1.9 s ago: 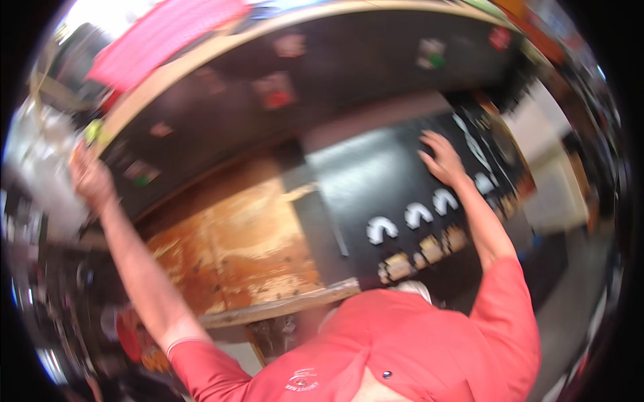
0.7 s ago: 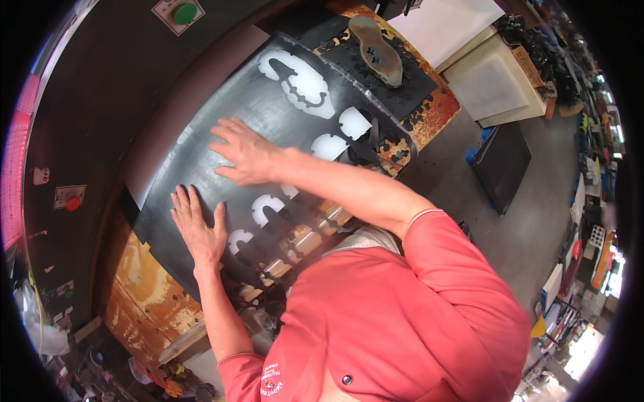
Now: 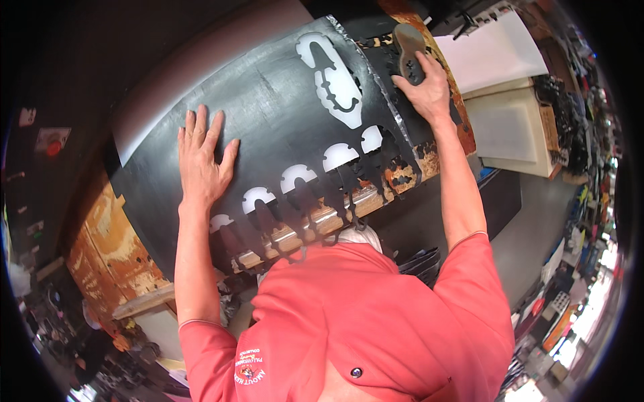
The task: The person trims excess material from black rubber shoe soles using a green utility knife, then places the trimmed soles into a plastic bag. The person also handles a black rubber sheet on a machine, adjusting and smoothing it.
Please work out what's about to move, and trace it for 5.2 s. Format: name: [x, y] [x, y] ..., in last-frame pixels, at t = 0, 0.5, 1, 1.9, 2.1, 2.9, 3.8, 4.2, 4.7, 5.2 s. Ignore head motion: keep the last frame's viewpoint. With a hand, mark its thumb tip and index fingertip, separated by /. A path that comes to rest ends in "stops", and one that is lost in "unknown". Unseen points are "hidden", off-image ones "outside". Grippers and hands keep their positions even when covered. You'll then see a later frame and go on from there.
sole-shaped metal cutting die: [410, 52] [372, 52] [271, 84] [280, 96] [279, 98] [280, 107] hidden hidden [291, 114] [297, 78]
large black rubber sheet with cutouts: [264, 136] [250, 139] [244, 154] [253, 155] [248, 160] [248, 163] [272, 203] [270, 206] [243, 181] [246, 167]
worn wooden sliding press table: [111, 251] [111, 251] [111, 251] [111, 251] [111, 251] [120, 271] [136, 290] [134, 287] [114, 261] [114, 261]
left hand: [231, 142]/[220, 113] [226, 146]/[207, 116] [231, 141]/[209, 115] [220, 143]/[202, 116] [210, 145]/[198, 123] [282, 224]/[278, 227] [276, 210]/[269, 225] [279, 211]/[270, 223] [279, 214]/[275, 218] [258, 143]/[241, 123]
right hand: [395, 78]/[421, 52] [364, 96]/[386, 54] [279, 125]/[282, 83] [342, 109]/[348, 97] [309, 148]/[307, 95] [301, 146]/[305, 103] [338, 169]/[343, 168] [337, 166]/[341, 165] [325, 135]/[331, 116] [310, 104]/[307, 66]

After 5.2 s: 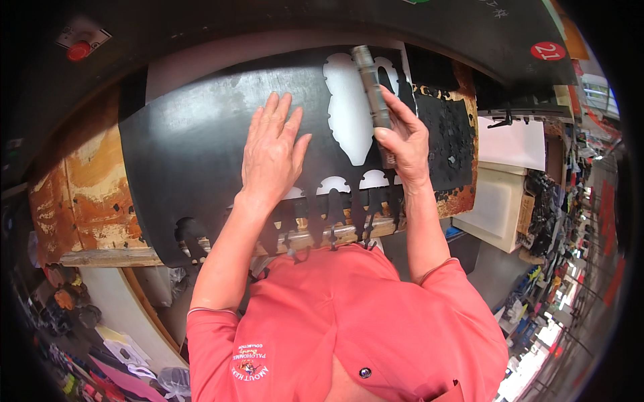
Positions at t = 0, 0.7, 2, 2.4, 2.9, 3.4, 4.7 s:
sole-shaped metal cutting die: [373, 98] [387, 102] [380, 99] [389, 100] [322, 126] [302, 99] [227, 117]
large black rubber sheet with cutouts: [264, 151] [262, 144] [262, 144] [269, 142] [279, 147] [279, 146] [211, 133]
black cut-out rubber sole piece: hidden [374, 103] [107, 178] [101, 181] stops
left hand: [303, 137]/[297, 111] [375, 144]/[375, 127] [106, 202]/[107, 202] [251, 151]/[229, 112] [269, 131]/[248, 97] [258, 135]/[242, 99] [209, 138]/[208, 109]
right hand: [374, 128]/[380, 91] [393, 113]/[391, 89] [380, 114]/[387, 86] [392, 114]/[394, 88] [317, 175]/[330, 128] [287, 140]/[308, 101] [515, 110]/[527, 117]

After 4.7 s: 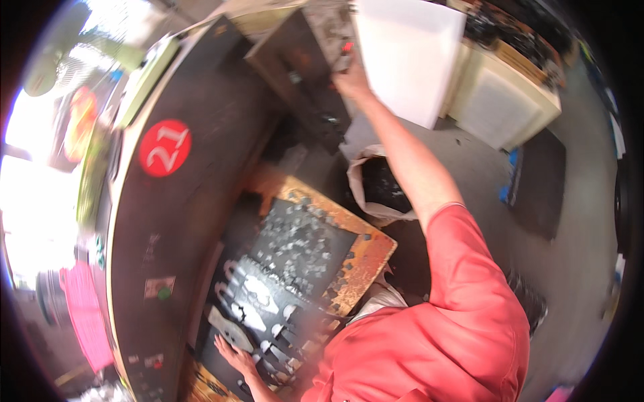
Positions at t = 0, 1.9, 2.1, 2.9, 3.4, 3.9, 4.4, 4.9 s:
sole-shaped metal cutting die: [230, 331] [242, 312] [242, 320] [247, 327] [244, 321] [247, 312] [253, 302] [250, 308]
large black rubber sheet with cutouts: [252, 327] [256, 324] [261, 331] [252, 332] [255, 335] [251, 336] [245, 347] [251, 341]
left hand: [231, 346]/[219, 336] [238, 335]/[227, 330] [237, 339]/[225, 334] [232, 345]/[224, 340] [230, 350]/[217, 347] [232, 349]/[218, 346] [252, 347]/[223, 340] [267, 343]/[230, 336]
right hand: [334, 77]/[354, 49] [261, 337]/[240, 322] [260, 341]/[243, 330] [170, 301]/[167, 290] [254, 346]/[236, 324] [256, 344]/[235, 328] [247, 312]/[236, 303] [251, 314]/[235, 315]

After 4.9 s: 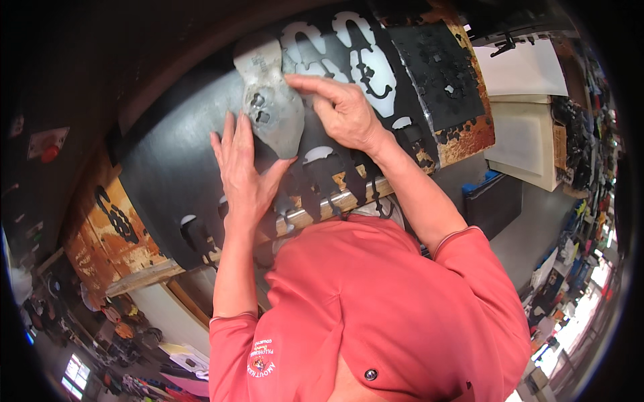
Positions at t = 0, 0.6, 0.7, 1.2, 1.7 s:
large black rubber sheet with cutouts: [272, 141] [264, 146] [265, 149] [273, 169] [302, 172]
worn wooden sliding press table: [103, 236] [103, 236] [101, 242] [115, 260] [119, 267]
left hand: [288, 157]/[248, 113] [278, 198]/[263, 180] [289, 212]/[285, 211] [294, 191]/[286, 201] [306, 178]/[294, 187]
right hand: [318, 95]/[291, 81] [332, 103]/[316, 94] [326, 105]/[313, 98] [358, 68]/[366, 68] [369, 142]/[370, 139]

